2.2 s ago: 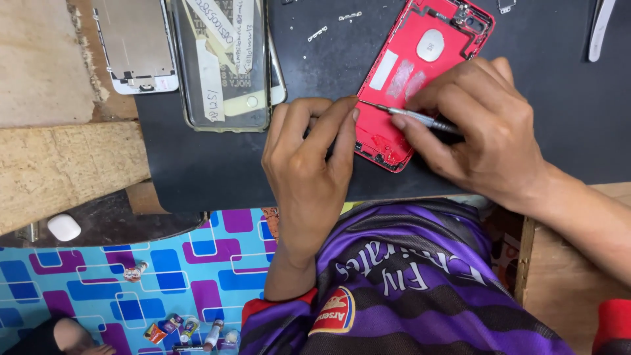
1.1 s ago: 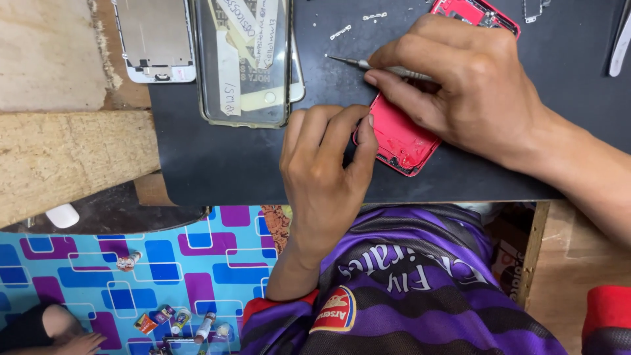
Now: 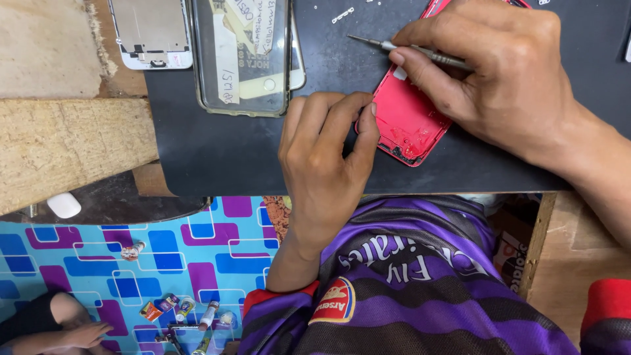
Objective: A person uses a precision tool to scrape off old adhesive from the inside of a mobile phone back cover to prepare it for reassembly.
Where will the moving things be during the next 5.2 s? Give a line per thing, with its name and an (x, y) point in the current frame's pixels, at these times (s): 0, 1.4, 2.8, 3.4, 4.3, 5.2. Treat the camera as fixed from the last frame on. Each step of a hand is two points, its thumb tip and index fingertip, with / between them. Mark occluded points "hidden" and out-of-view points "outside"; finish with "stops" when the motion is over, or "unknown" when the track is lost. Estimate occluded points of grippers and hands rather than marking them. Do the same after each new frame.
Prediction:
red phone back cover: (419, 94) (441, 72) stops
silver precision screwdriver: (409, 51) (436, 99) stops
left hand: (371, 111)/(373, 97) (369, 110)/(363, 85) (369, 107)/(367, 94) stops
right hand: (402, 49)/(402, 42) (428, 99)/(432, 94) (427, 102)/(430, 96) stops

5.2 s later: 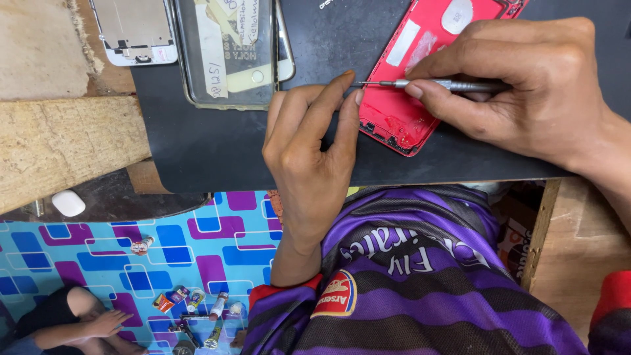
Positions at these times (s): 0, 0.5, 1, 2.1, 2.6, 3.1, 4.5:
red phone back cover: (430, 54) (436, 64) (436, 67) (430, 61) stops
silver precision screwdriver: (429, 85) (436, 115) (428, 113) (419, 110) (411, 105) (423, 107) (419, 104)
left hand: (358, 98)/(352, 75) (359, 97)/(358, 80) (361, 100)/(361, 83) (360, 100)/(359, 83) (358, 110)/(356, 89) stops
right hand: (420, 85)/(424, 82) (430, 122)/(434, 104) (417, 116)/(427, 103) (412, 111)/(422, 102) (410, 109)/(413, 102) (406, 112)/(415, 98) (406, 98)/(431, 99)

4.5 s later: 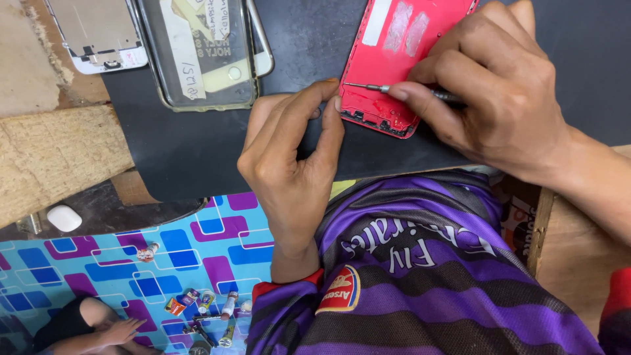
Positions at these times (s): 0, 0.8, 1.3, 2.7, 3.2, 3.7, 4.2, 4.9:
red phone back cover: (407, 43) (414, 30) (411, 29) (420, 35) (426, 41) (436, 62) (413, 81) (393, 71)
silver precision screwdriver: (406, 92) (412, 92) (408, 90) (529, 30) outside (496, 13) (434, 71) outside
left hand: (340, 105)/(333, 84) (339, 106)/(335, 84) (338, 105)/(332, 82) (338, 112)/(337, 86) (349, 124)/(353, 102) (386, 161)/(385, 143) (441, 192)/(448, 176) (380, 142)/(320, 62)
right hand: (392, 86)/(418, 85) (388, 94)/(417, 86) (385, 88)/(413, 85) (482, 44)/(515, 27) outside/(526, 12) (449, 45)/(514, 23) (399, 123)/(455, 61) (443, 55)/outside

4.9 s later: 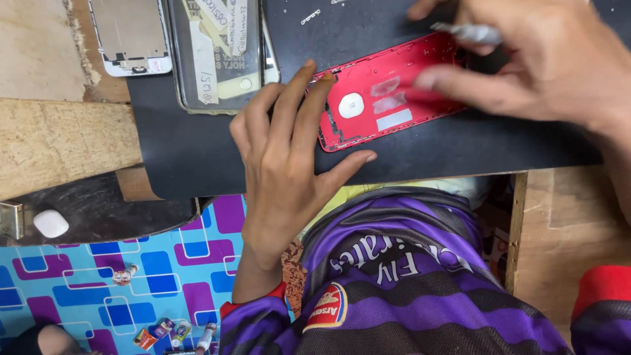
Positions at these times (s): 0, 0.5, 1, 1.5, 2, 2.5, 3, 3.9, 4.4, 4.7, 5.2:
red phone back cover: (389, 93) (392, 92) (394, 97) (394, 98) (396, 98) (393, 105) (392, 107) (390, 105) (391, 105) (396, 98) (399, 104)
silver precision screwdriver: (471, 33) (420, 8) outside (358, 5) outside (414, 69) (406, 76) (395, 70) (396, 68) (401, 69) (409, 70)
small metal bracket: (338, 1) (338, 1) (338, 1) (338, 1) (365, 33) (391, 65) hidden hidden hidden hidden hidden
left hand: (378, 152)/(331, 82) (376, 144)/(328, 82) (376, 147)/(331, 89) (378, 147)/(330, 92) (380, 147)/(334, 90) (381, 150)/(336, 91) (352, 126)/(339, 78) (356, 73)/(369, 42) (374, 59)/(386, 29) (371, 57)/(382, 32) (373, 56)/(385, 28)
right hand: (428, 83)/(463, 43) outside/(485, 23) (382, 4)/outside (374, 20)/outside (370, 12)/(383, 8) (419, 85)/(416, 59) (409, 81)/(415, 61) (407, 83)/(408, 55) (405, 79)/(410, 55) (439, 25)/(463, 38) (419, 80)/(406, 59)

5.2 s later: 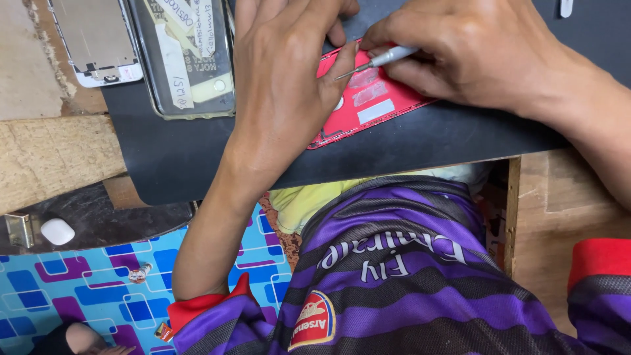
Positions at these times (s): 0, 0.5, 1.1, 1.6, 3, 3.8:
silver precision screwdriver: (387, 56) (389, 59) (385, 54) (380, 58) hidden outside
left hand: (345, 43)/(351, 12) (339, 46)/(342, 8) (333, 40)/(337, 6) (331, 36)/(333, 10) (346, 30)/(341, 38) (352, 39)/(347, 43)
right hand: (399, 66)/(383, 45) (399, 67)/(382, 43) (395, 64)/(382, 48) (405, 63)/(373, 50) (409, 16)/(421, 26) (398, 43)/(390, 32)

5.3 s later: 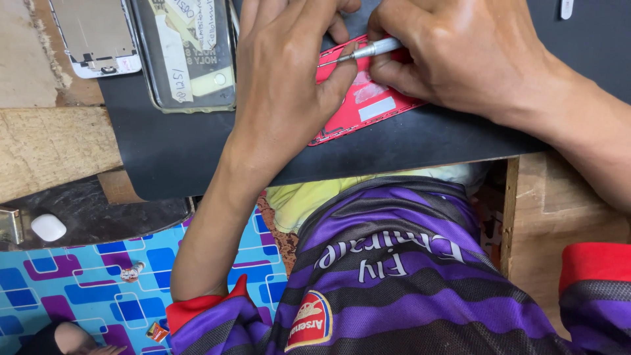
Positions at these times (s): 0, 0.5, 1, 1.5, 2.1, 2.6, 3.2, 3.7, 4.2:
red phone back cover: (375, 89) (375, 84) (372, 85) (369, 91) (362, 92) stops
silver precision screwdriver: (373, 48) (385, 28) (397, 7) outside (383, 4) (390, 12) (386, 15) (387, 19) (392, 14)
left hand: (344, 52)/(354, 5) (349, 43)/(350, 6) (349, 42)/(345, 16) (332, 60)/(320, 21) (325, 80)/(308, 72) (324, 82)/(310, 78) stops
right hand: (383, 64)/(389, 33) (414, 18)/(462, 37) (393, 39)/(427, 33) (417, 1)/outside (391, 10)/outside (396, 8)/(392, 1) (393, 12)/(386, 5) (395, 5)/(395, 11) (390, 6)/(397, 5)

